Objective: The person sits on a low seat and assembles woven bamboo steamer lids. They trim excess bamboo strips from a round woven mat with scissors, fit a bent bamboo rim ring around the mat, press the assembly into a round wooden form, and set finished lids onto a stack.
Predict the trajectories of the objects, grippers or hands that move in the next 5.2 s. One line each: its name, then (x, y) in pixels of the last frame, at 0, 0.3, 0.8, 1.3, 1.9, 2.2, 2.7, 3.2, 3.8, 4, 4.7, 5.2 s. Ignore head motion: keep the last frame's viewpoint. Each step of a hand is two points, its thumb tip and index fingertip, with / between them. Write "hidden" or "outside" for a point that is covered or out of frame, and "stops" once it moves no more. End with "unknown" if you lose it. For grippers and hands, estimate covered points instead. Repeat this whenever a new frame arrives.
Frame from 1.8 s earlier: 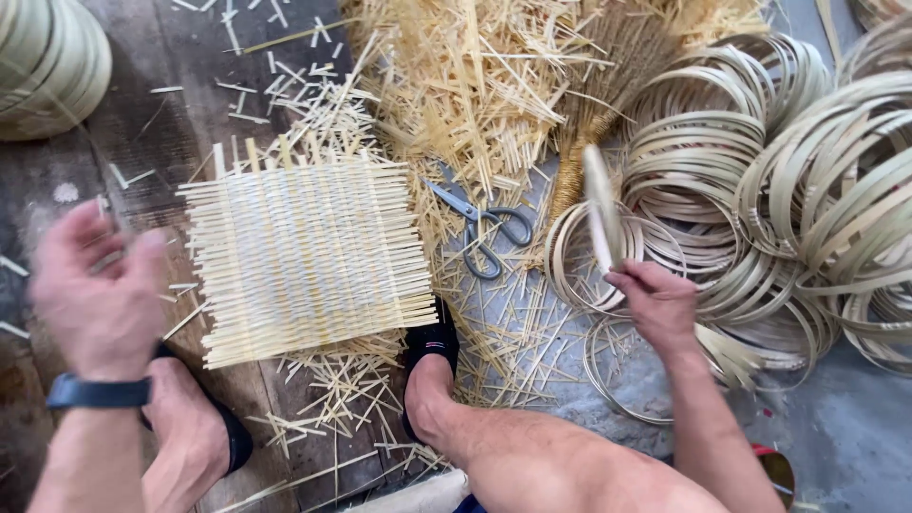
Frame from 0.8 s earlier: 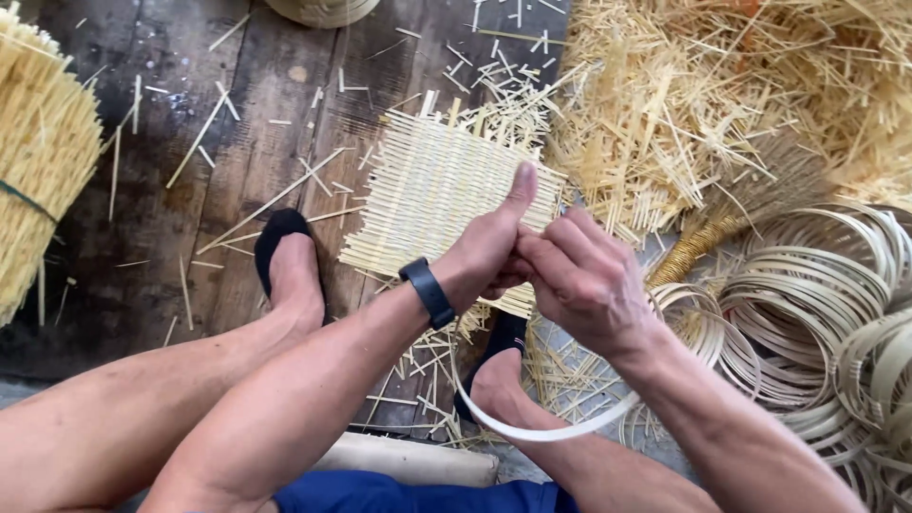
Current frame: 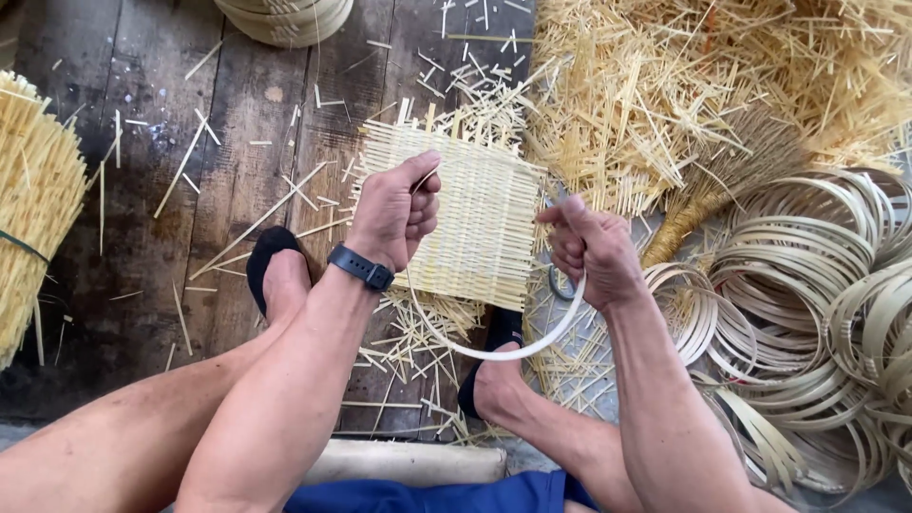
square woven bamboo mat: (459, 214) (459, 214) (459, 214) (459, 214) (459, 214) (459, 214) (442, 185) (446, 185) (438, 209) (437, 221) (447, 204) (461, 200)
bamboo rim ring: (494, 271) (479, 219) (444, 218) (428, 228) (430, 227) (434, 226) (440, 221) (435, 217) (431, 232) (429, 241) hidden hidden
grey metal scissors: (561, 249) (561, 249) (561, 249) (561, 249) (561, 249) (561, 249) (561, 249) (561, 249) (561, 249) (561, 249) (561, 249) (539, 272)
left hand: (432, 155)/(428, 184) (399, 149)/(405, 177) (364, 169)/(367, 189) (366, 218)/(354, 208) (372, 206)/(364, 200) (370, 212)/(363, 204) (435, 165)/(439, 158) (435, 158)/(437, 148) (440, 161)/(429, 169) (432, 165)/(417, 183) (391, 276)/(429, 265) (465, 244)/(448, 197)
right hand: (575, 198)/(546, 220) (583, 209)/(558, 187) (511, 224)/(515, 216) (493, 229)/(499, 219) (493, 232)/(502, 225) (498, 227)/(502, 219) (382, 289)/(393, 220) (387, 288)/(392, 226) (455, 171)/(454, 168) (457, 177)/(449, 180) (578, 273)/(586, 260) (529, 303)/(531, 305)

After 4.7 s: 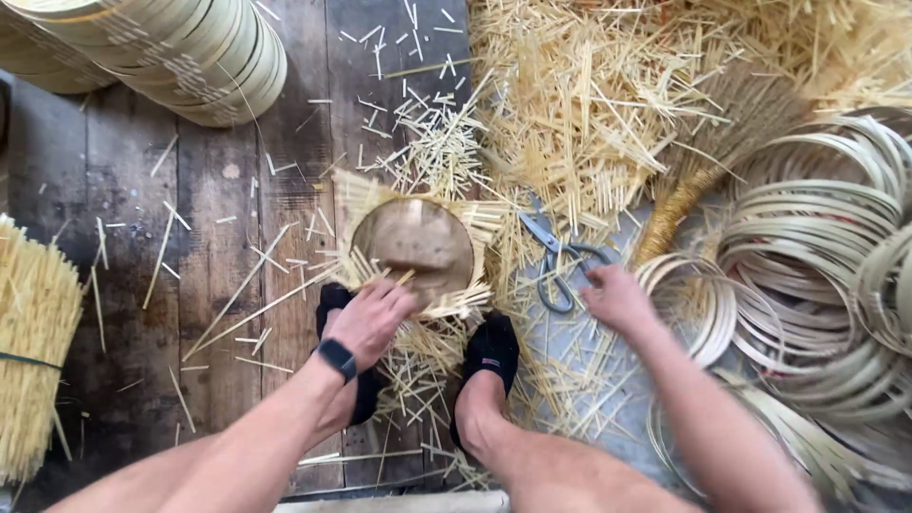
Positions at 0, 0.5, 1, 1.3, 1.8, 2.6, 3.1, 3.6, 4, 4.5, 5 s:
square woven bamboo mat: (413, 254) (424, 255) (424, 262) (430, 266) (446, 273) (436, 269) stops
grey metal scissors: (557, 254) (544, 290) (510, 281) (521, 276) (508, 260) stops
round wooden form: (413, 249) (421, 256) (424, 267) (430, 268) (443, 276) (431, 274) (435, 276) (434, 275) stops
left hand: (384, 323)/(418, 307) (453, 280)/(429, 237) (464, 296)/(419, 232) (449, 289)/(425, 225) (451, 303)/(459, 233) (435, 301)/(460, 249) (421, 297)/(468, 271) (455, 310)/(449, 264) (440, 323)/(449, 280) (438, 322)/(445, 250) (429, 299)/(443, 241)
right hand: (581, 290)/(589, 274) (538, 326)/(542, 325) (508, 306)/(536, 288) (537, 283)/(548, 285) (516, 275)/(542, 269) (519, 274)/(545, 260) (527, 267)/(540, 265) (537, 270)/(544, 261) (531, 273)/(542, 263) (531, 272)/(542, 273) (523, 266)/(539, 264)

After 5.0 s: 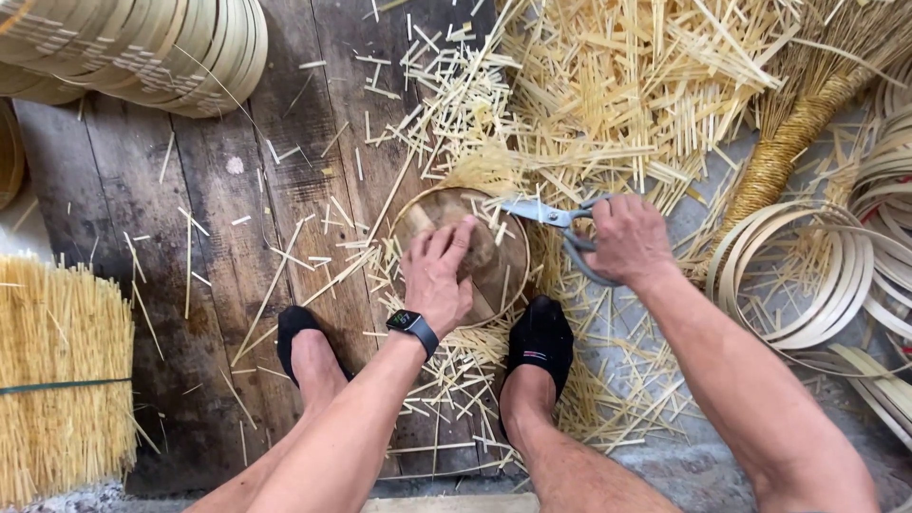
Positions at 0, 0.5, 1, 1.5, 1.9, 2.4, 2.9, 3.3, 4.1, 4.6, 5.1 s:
square woven bamboo mat: (459, 254) (465, 254) (468, 261) hidden hidden hidden hidden hidden (430, 247) (397, 158) outside
bamboo rim ring: hidden hidden hidden hidden hidden (484, 267) (472, 253) (450, 238) (430, 248) (396, 159) outside
grey metal scissors: (561, 219) (543, 214) (558, 221) (638, 199) stops
round wooden form: (459, 256) (465, 257) (466, 263) (480, 276) (491, 271) (483, 266) (472, 253) (452, 237) (618, 233) (616, 249) (614, 252)
left hand: (465, 283)/(472, 217) (502, 291)/(487, 243) (477, 314)/(497, 262) (448, 190)/(441, 209) (490, 190)/(474, 196) (429, 254)/(426, 249) (436, 286)/(443, 285) (411, 279)/(414, 279) (374, 221)/(365, 216) (387, 249)/(402, 224) outside
right hand: (583, 226)/(604, 221) (563, 237)/(599, 206) (590, 238)/(599, 214) (574, 252)/(593, 236) (549, 238)/(555, 243) (547, 264)/(548, 267) (527, 274)/(523, 265) (516, 262)/(545, 233) (615, 240)/(652, 231) (599, 251)/(655, 238) (599, 258)/(652, 246)

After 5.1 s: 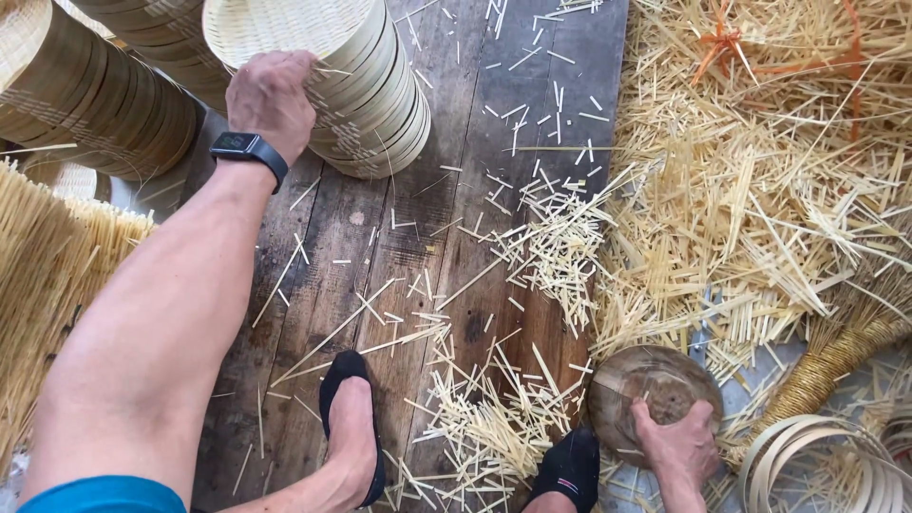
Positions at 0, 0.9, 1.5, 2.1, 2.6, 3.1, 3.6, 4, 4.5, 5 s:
square woven bamboo mat: (289, 20) (274, 30) (274, 30) (274, 30) (274, 30) hidden hidden hidden hidden hidden
bamboo rim ring: (289, 24) (274, 35) (274, 35) (274, 35) (274, 35) hidden hidden hidden hidden hidden
round wooden form: (654, 405) (586, 384) (540, 329) (541, 328) (526, 338) hidden hidden hidden hidden hidden
square woven bamboo mat: hidden hidden outside outside outside (527, 363) (521, 347) (517, 336) (539, 355) (539, 355)
bamboo rim ring: hidden hidden hidden hidden hidden hidden hidden (865, 498) outside (675, 426)
left hand: (290, 69)/(307, 53) (520, 324)/(504, 307) (291, 250)/(273, 209) (234, 304)/(230, 277) (321, 339)/(331, 313) (508, 461)/(528, 426) (462, 337)/(458, 322) (461, 327)/(429, 290) (490, 300)/(473, 267) (565, 323)/(568, 334)
right hand: (640, 405)/(691, 412) (661, 397)/(632, 372) (586, 363)/(576, 365) (586, 363)/(572, 362) (597, 373)/(593, 367) (587, 382)/(594, 372) (577, 366)/(589, 356) (768, 438)/(815, 449) outside (841, 398)/(814, 396)

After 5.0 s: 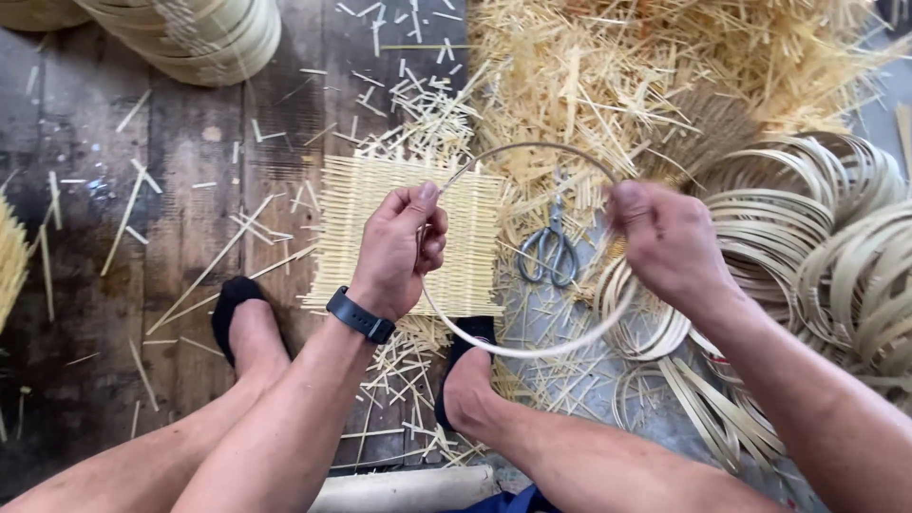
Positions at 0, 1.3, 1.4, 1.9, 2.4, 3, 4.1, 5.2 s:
bamboo rim ring: (527, 249) (442, 250) (439, 253) (409, 243) (409, 241) (413, 248) (419, 244) (409, 258)
left hand: (428, 187)/(433, 198) (375, 167)/(373, 193) (373, 168)/(359, 195) (347, 226)/(339, 217) (348, 234)/(339, 228) (347, 243)/(339, 239) (415, 181)/(416, 174) (412, 183)/(404, 198)
right hand: (621, 191)/(607, 203) (517, 183)/(506, 214) (511, 191)/(501, 220) (469, 234)/(474, 223) (468, 231)/(475, 224) (472, 236)/(480, 228) (413, 302)/(423, 289) (437, 192)/(432, 193)

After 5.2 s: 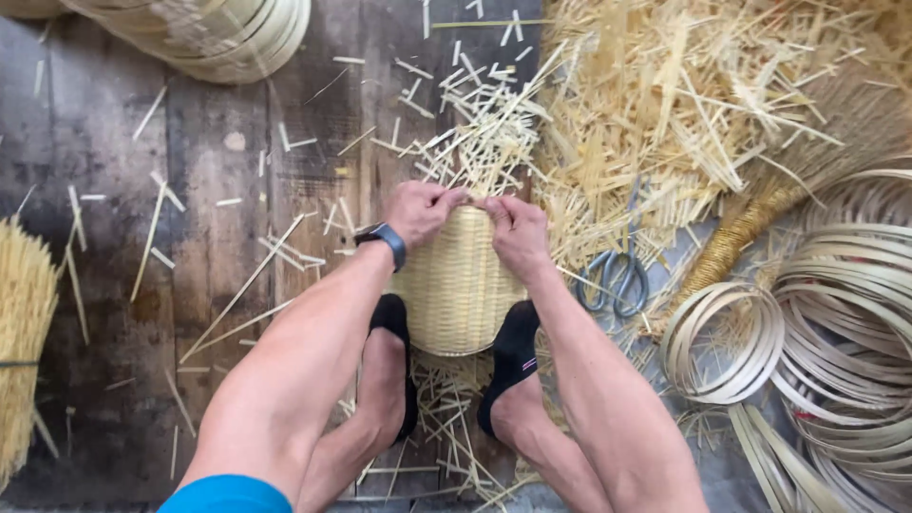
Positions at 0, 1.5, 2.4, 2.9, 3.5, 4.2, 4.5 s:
grey metal scissors: (623, 264) (655, 294) (542, 272) (551, 264) (533, 253) (537, 255) (527, 247)
round wooden form: hidden (449, 261) (460, 265) (457, 271) stops
square woven bamboo mat: (453, 278) (489, 278) (485, 279) (488, 284) (498, 291) (503, 287) (504, 286)
left hand: (463, 192)/(453, 205) (462, 283)/(490, 230) (473, 286)/(469, 222) (464, 296)/(473, 231) (456, 309)/(489, 252) (490, 305)/(441, 232) (488, 310)/(457, 232)
right hand: (492, 205)/(486, 204) (615, 297)/(608, 304) (542, 295)/(579, 277) (571, 276)/(587, 277) (558, 266)/(575, 263) (568, 268)/(575, 268) (552, 265)/(571, 257)

